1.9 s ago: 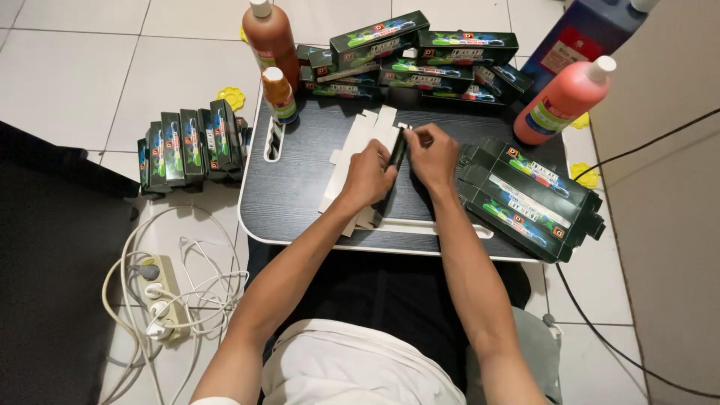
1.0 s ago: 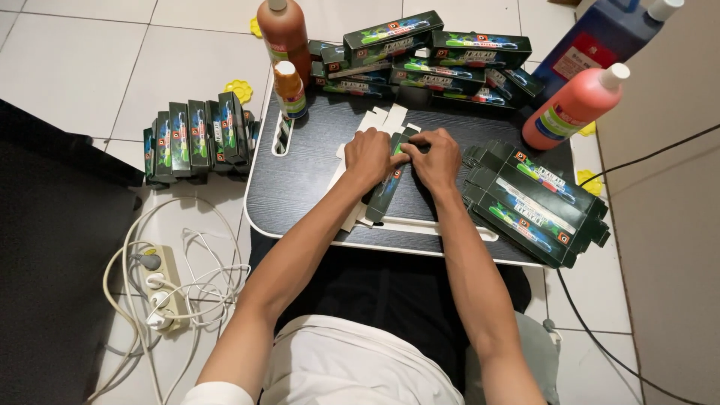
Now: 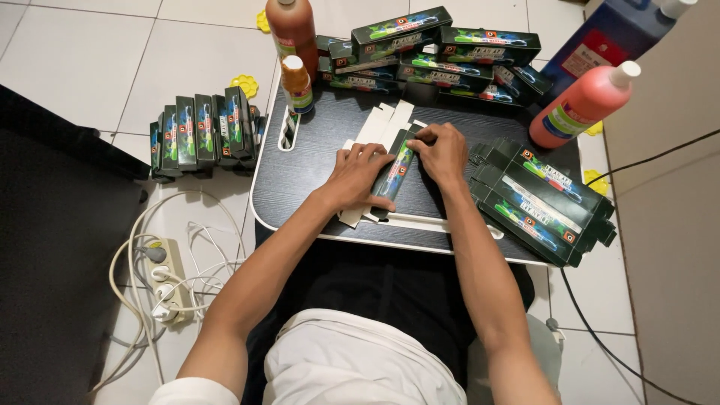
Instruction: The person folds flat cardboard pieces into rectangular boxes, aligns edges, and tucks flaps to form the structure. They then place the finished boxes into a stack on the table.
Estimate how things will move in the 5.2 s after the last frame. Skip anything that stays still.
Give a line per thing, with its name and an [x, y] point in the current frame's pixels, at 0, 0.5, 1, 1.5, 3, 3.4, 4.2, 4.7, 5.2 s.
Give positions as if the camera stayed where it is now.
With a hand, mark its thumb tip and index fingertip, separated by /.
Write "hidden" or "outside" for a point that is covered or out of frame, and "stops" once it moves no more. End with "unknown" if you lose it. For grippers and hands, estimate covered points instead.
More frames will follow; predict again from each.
left hand: [394, 210]/[392, 161] [392, 215]/[391, 160] [393, 214]/[391, 161] [392, 214]/[393, 160] [412, 172]/[391, 152] [398, 208]/[391, 163] [412, 183]/[395, 168] [388, 169]/[369, 141] [397, 156]/[381, 144]
right hand: [410, 147]/[418, 138] [393, 173]/[413, 138] [407, 151]/[421, 133] [413, 138]/[426, 135] [418, 140]/[430, 135] [418, 138]/[429, 136] [423, 133]/[429, 134] [403, 142]/[421, 131] [404, 141]/[416, 132]

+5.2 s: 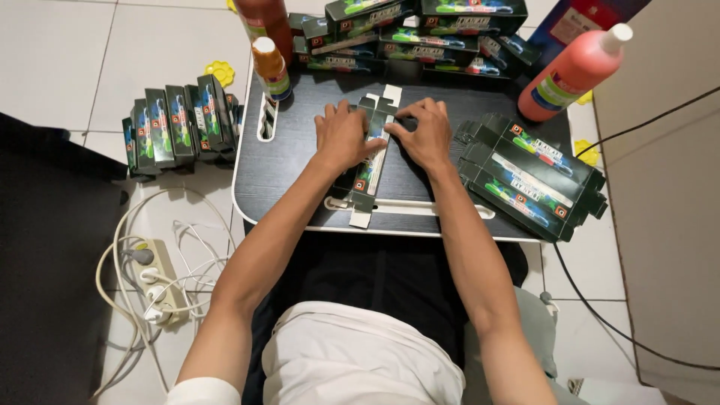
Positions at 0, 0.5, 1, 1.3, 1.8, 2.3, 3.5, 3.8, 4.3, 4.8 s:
left hand: [381, 144]/[363, 133] [389, 141]/[362, 123] [378, 181]/[363, 137] [375, 191]/[362, 137] [375, 200]/[363, 141] [375, 203]/[362, 143] [380, 191]/[366, 138] [377, 197]/[366, 138] [382, 176]/[350, 124] [397, 147]/[367, 114]
right hand: [387, 129]/[398, 118] [389, 127]/[401, 119] [388, 127]/[401, 119] [388, 127]/[400, 120] [389, 124]/[399, 119] [382, 134]/[398, 121] [391, 116]/[404, 117] [393, 116]/[404, 116] [391, 117]/[405, 115] [400, 106]/[398, 123]

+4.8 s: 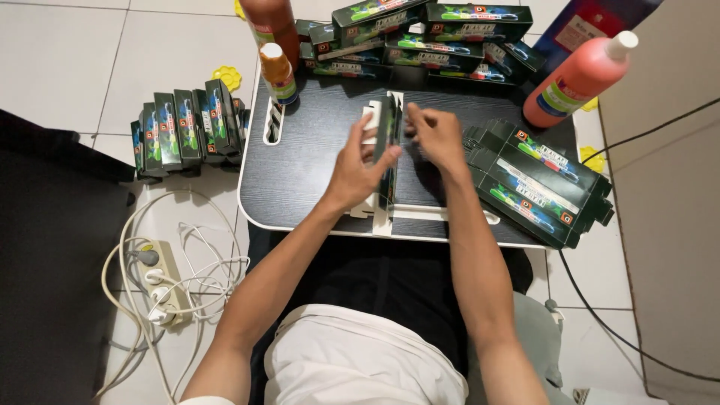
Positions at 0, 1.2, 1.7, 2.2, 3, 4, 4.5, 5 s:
flat cardboard box blank, printed black with white inside: [380, 160] [367, 143] [370, 145] [373, 144] [375, 154] stops
left hand: [403, 148]/[373, 115] [367, 170]/[366, 171] [382, 161]/[382, 148] [385, 164]/[379, 141] [394, 164]/[371, 140] [363, 194]/[345, 169] [364, 198]/[347, 172] [372, 180]/[361, 147]
right hand: [406, 106]/[404, 123] [394, 128]/[399, 114] [398, 130]/[403, 122] [399, 146]/[417, 137] [396, 153]/[414, 126] [408, 137]/[425, 119] [411, 147]/[425, 120] [414, 138]/[424, 118]

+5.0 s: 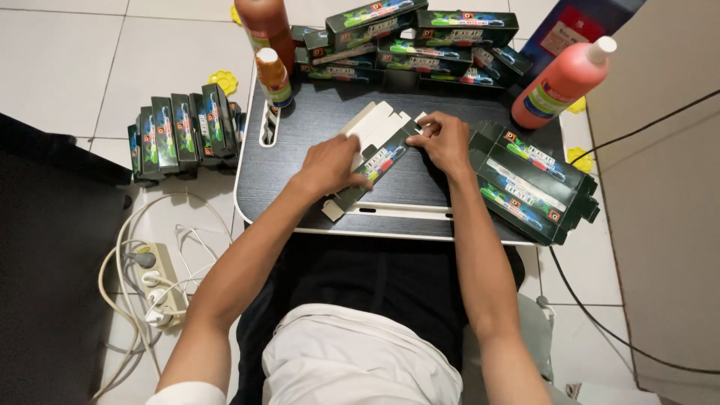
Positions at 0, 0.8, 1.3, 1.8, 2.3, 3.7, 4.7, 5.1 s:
flat cardboard box blank, printed black with white inside: [370, 155] [369, 158] [366, 158] [371, 152] [389, 165] [386, 173] stops
left hand: [366, 184]/[356, 152] [386, 170]/[377, 150] [384, 162]/[382, 166] [406, 168]/[398, 139] [354, 123]/[351, 112] [362, 142]/[356, 144] [365, 145]/[358, 143] [370, 146]/[356, 143]
right hand: [407, 144]/[417, 124] [407, 142]/[415, 128] [405, 141]/[413, 128] [409, 134]/[413, 125] [416, 129]/[417, 119] [375, 152]/[391, 141] [377, 148]/[391, 140] [378, 146]/[391, 139]

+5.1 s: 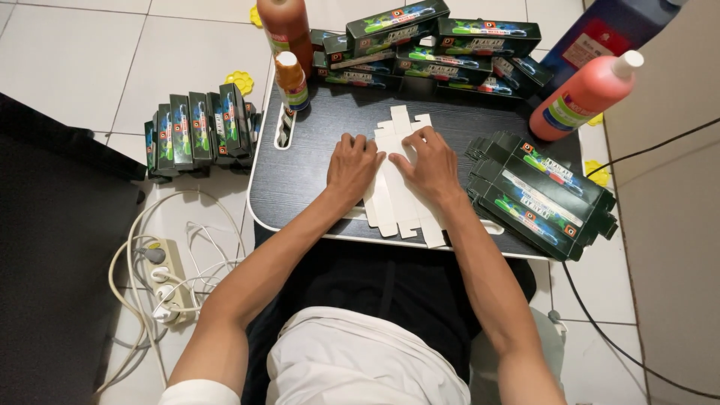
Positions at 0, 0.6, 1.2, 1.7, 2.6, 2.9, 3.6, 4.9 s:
left hand: [384, 153]/[370, 149] [385, 149]/[370, 145] [369, 141]/[364, 138] [370, 144]/[365, 124] [367, 153]/[377, 150] [362, 146]/[368, 145] [365, 152]/[371, 152] [365, 155]/[369, 152]
right hand: [393, 153]/[406, 146] [393, 154]/[406, 145] [392, 155]/[405, 144] [382, 162]/[397, 148] [381, 159]/[395, 131] [381, 161]/[386, 148] [385, 161]/[375, 151] [384, 157]/[383, 149]

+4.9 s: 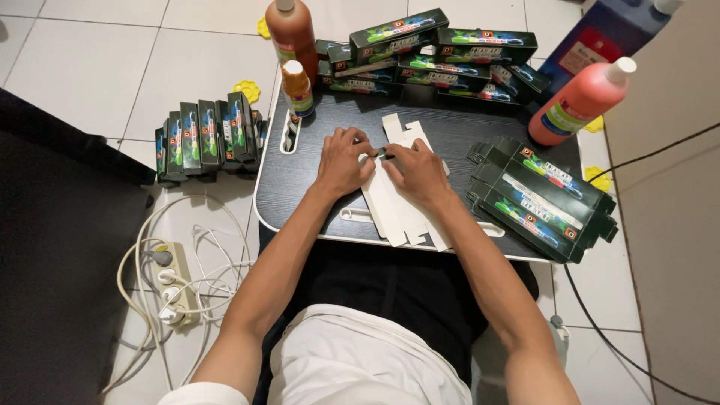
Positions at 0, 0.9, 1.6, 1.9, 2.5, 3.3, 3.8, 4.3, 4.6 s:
left hand: [369, 160]/[372, 157] [371, 159]/[372, 155] [377, 157]/[374, 154] [377, 161]/[372, 152] [382, 147]/[372, 149] [374, 147]/[374, 137] [377, 157]/[381, 155] [389, 162]/[385, 160] [391, 160]/[388, 159]
right hand: [387, 161]/[386, 154] [387, 158]/[389, 152] [388, 156]/[391, 152] [392, 158]/[394, 148] [390, 160]/[400, 134] [403, 157]/[399, 135] [416, 161]/[395, 160] [397, 172]/[394, 161] [398, 169]/[392, 157]

